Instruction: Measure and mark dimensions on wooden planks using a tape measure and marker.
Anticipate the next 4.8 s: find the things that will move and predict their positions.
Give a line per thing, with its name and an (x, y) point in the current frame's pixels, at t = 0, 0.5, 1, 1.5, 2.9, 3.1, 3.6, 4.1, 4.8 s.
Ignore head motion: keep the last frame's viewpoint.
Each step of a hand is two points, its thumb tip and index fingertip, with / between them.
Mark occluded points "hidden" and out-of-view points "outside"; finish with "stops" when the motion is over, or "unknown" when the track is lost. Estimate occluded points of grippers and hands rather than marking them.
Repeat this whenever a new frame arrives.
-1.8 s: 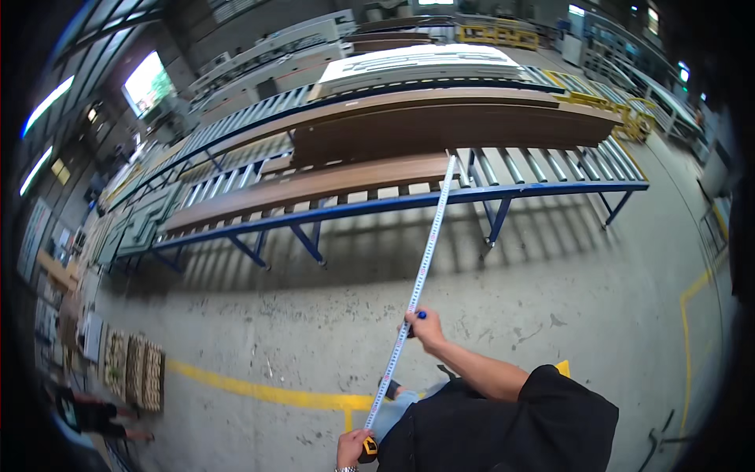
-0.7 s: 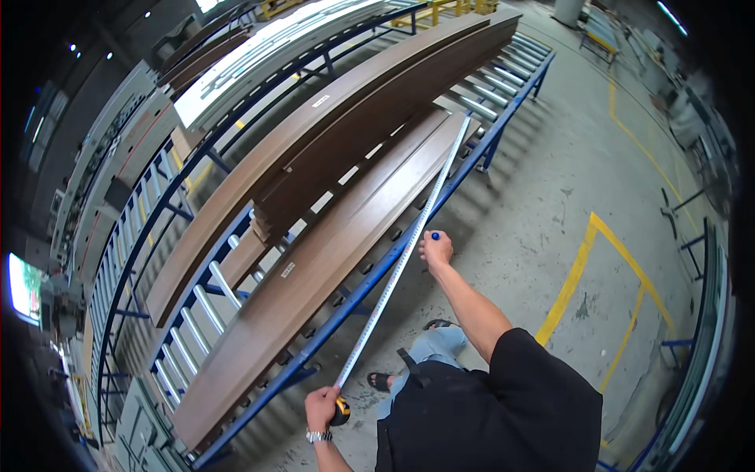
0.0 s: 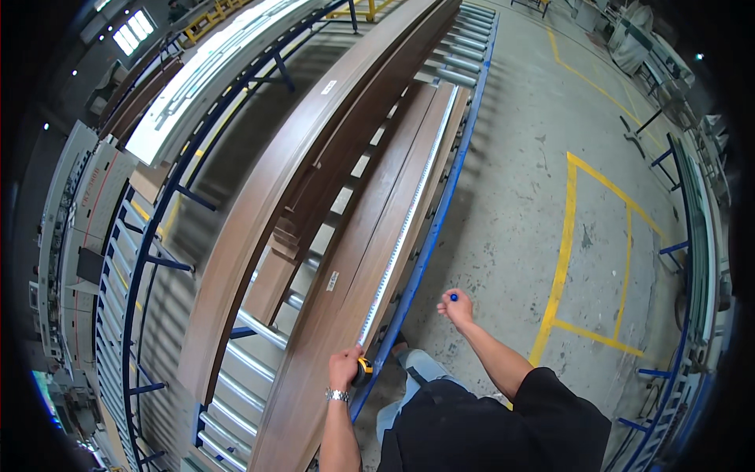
yellow and black tape measure: (361, 369) (322, 427) outside outside outside outside outside outside outside
blue and white marker: (453, 297) (465, 330) (421, 397) (388, 410) (375, 416) (373, 416) (385, 416) (377, 418) (402, 427)
left hand: (358, 348)/(360, 354) (316, 414)/(318, 419) outside outside outside outside outside outside outside
right hand: (445, 296)/(445, 296) (452, 330)/(453, 330) (410, 398)/(413, 395) (377, 410)/(381, 404) (366, 418)/(369, 412) (365, 418)/(368, 412) (378, 419)/(380, 412) (366, 420)/(368, 414) (395, 430)/(398, 426)

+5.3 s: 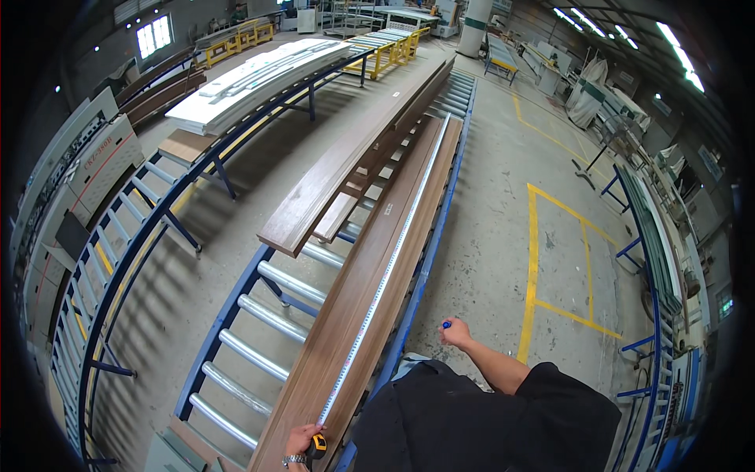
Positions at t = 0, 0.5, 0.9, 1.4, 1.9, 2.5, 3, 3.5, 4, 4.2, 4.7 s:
yellow and black tape measure: (316, 446) (307, 440) (297, 439) (295, 436) (304, 456) outside outside outside stops
blue and white marker: (446, 324) (446, 331) (448, 332) (449, 335) (342, 353) (307, 445) (312, 450) (317, 447) (329, 414) stops
long brown wooden plank: (403, 236) (403, 236) (403, 236) (403, 236) (403, 236) (315, 338) (310, 365) (318, 374) (342, 352) stops
left hand: (320, 426)/(323, 429) (310, 421)/(312, 423) (299, 421)/(301, 424) (297, 420)/(297, 423) (298, 438)/(297, 445) outside outside outside stops
right hand: (441, 328)/(442, 325) (441, 335)/(442, 332) (443, 336)/(443, 333) (443, 339)/(444, 335) (346, 364)/(339, 355) (319, 449)/(304, 448) (320, 459)/(312, 455) (327, 451)/(315, 449) (333, 424)/(323, 416) stops

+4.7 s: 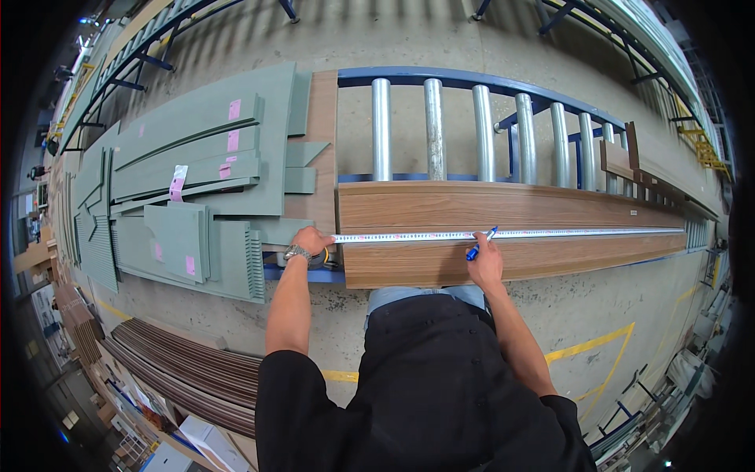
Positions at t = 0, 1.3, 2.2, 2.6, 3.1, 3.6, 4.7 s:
yellow and black tape measure: (320, 255) (354, 246) (408, 275) (416, 287) (423, 285) (404, 270) (422, 264)
blue and white marker: (480, 244) (526, 298) (484, 252) (454, 255) (460, 255) (483, 256) (625, 250)
long brown wooden plank: (593, 250) (628, 252) (628, 252) (628, 252) (628, 252) (628, 252) (643, 236)
left hand: (335, 240)/(322, 244) (371, 236)/(369, 238) (418, 259)/(416, 264) (426, 267)/(420, 272) (433, 267)/(428, 267) (417, 250)/(405, 248) (493, 265)/(480, 240)
right hand: (471, 250)/(477, 235) (517, 295)/(529, 292) (469, 252)/(480, 247) (442, 267)/(450, 250) (448, 272)/(454, 252) (472, 263)/(479, 249) (620, 249)/(627, 243)

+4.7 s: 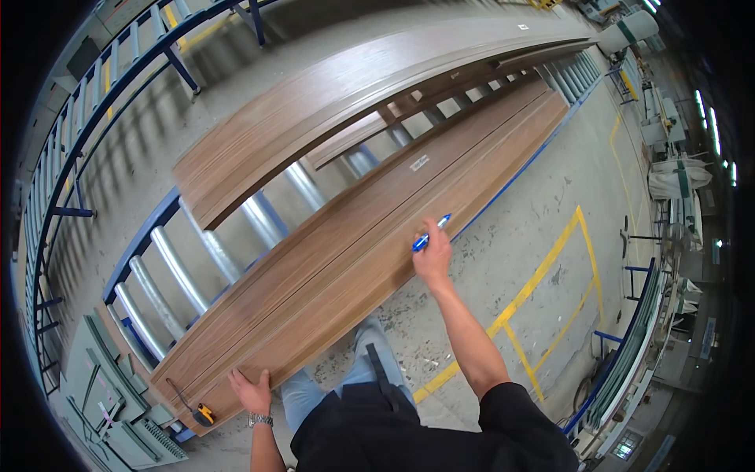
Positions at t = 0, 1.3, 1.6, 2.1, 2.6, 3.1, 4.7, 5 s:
blue and white marker: (429, 234) (442, 202) (443, 201) (442, 201) (443, 200) (441, 195) (471, 224) (459, 217)
long brown wooden plank: (407, 224) (401, 249) (403, 247) (405, 248) (406, 249) (395, 212) stops
left hand: (264, 374)/(233, 366) (304, 345)/(259, 346) (304, 344)/(260, 345) (304, 342)/(259, 343) (303, 342)/(260, 342) (301, 332)/(260, 335) (398, 372)/(391, 370) (393, 400)/(396, 403)
right hand: (419, 239)/(427, 222) (429, 198)/(438, 186) (430, 198)/(440, 185) (431, 198)/(441, 185) (431, 198)/(441, 184) (430, 196)/(440, 179) (466, 230)/(470, 214) (454, 229)/(455, 210)

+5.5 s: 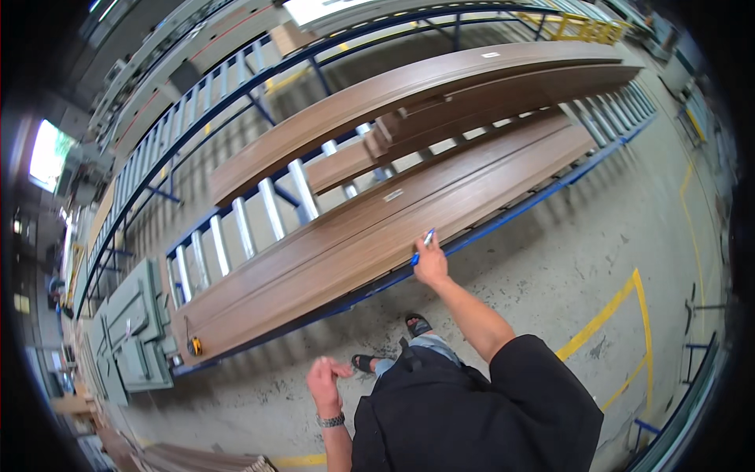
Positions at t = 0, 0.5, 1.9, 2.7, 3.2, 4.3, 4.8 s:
blue and white marker: (421, 248) (427, 244) hidden (298, 350) (270, 434) outside outside
left hand: (326, 364)/(336, 369) outside unknown
right hand: (421, 257)/(420, 242) (424, 253)/(420, 236) (412, 247)/(414, 231) (308, 364)/(305, 353) (278, 440)/(275, 435) outside outside

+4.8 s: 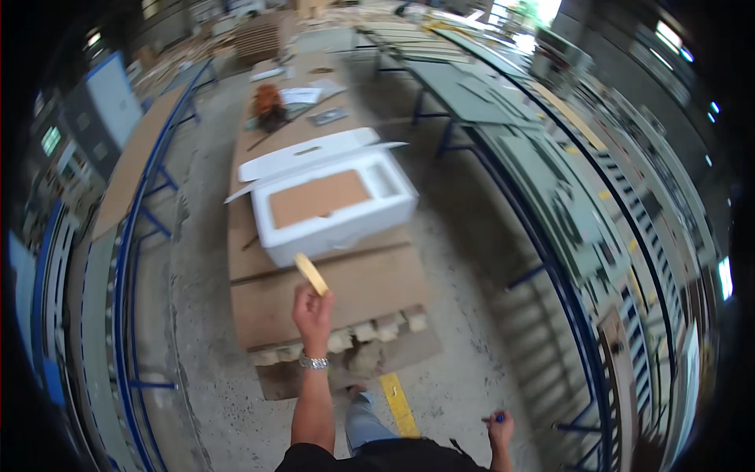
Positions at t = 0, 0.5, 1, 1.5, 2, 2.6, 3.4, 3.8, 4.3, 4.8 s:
blue and white marker: (498, 418) (604, 451) outside outside outside (640, 464) outside stops
roll of masking tape: (311, 275) (602, 442) (631, 469) outside (646, 467) (638, 444) (629, 443) stops
left hand: (328, 295)/(321, 289) (576, 456)/(580, 445) outside/(615, 469) (627, 471)/(631, 469) (640, 467)/(643, 464) (633, 451)/(634, 447) (626, 445)/(627, 441) stops
right hand: (491, 415)/(493, 416) (600, 447)/(606, 441) outside outside outside (639, 464)/(642, 461) outside/(631, 470) stops

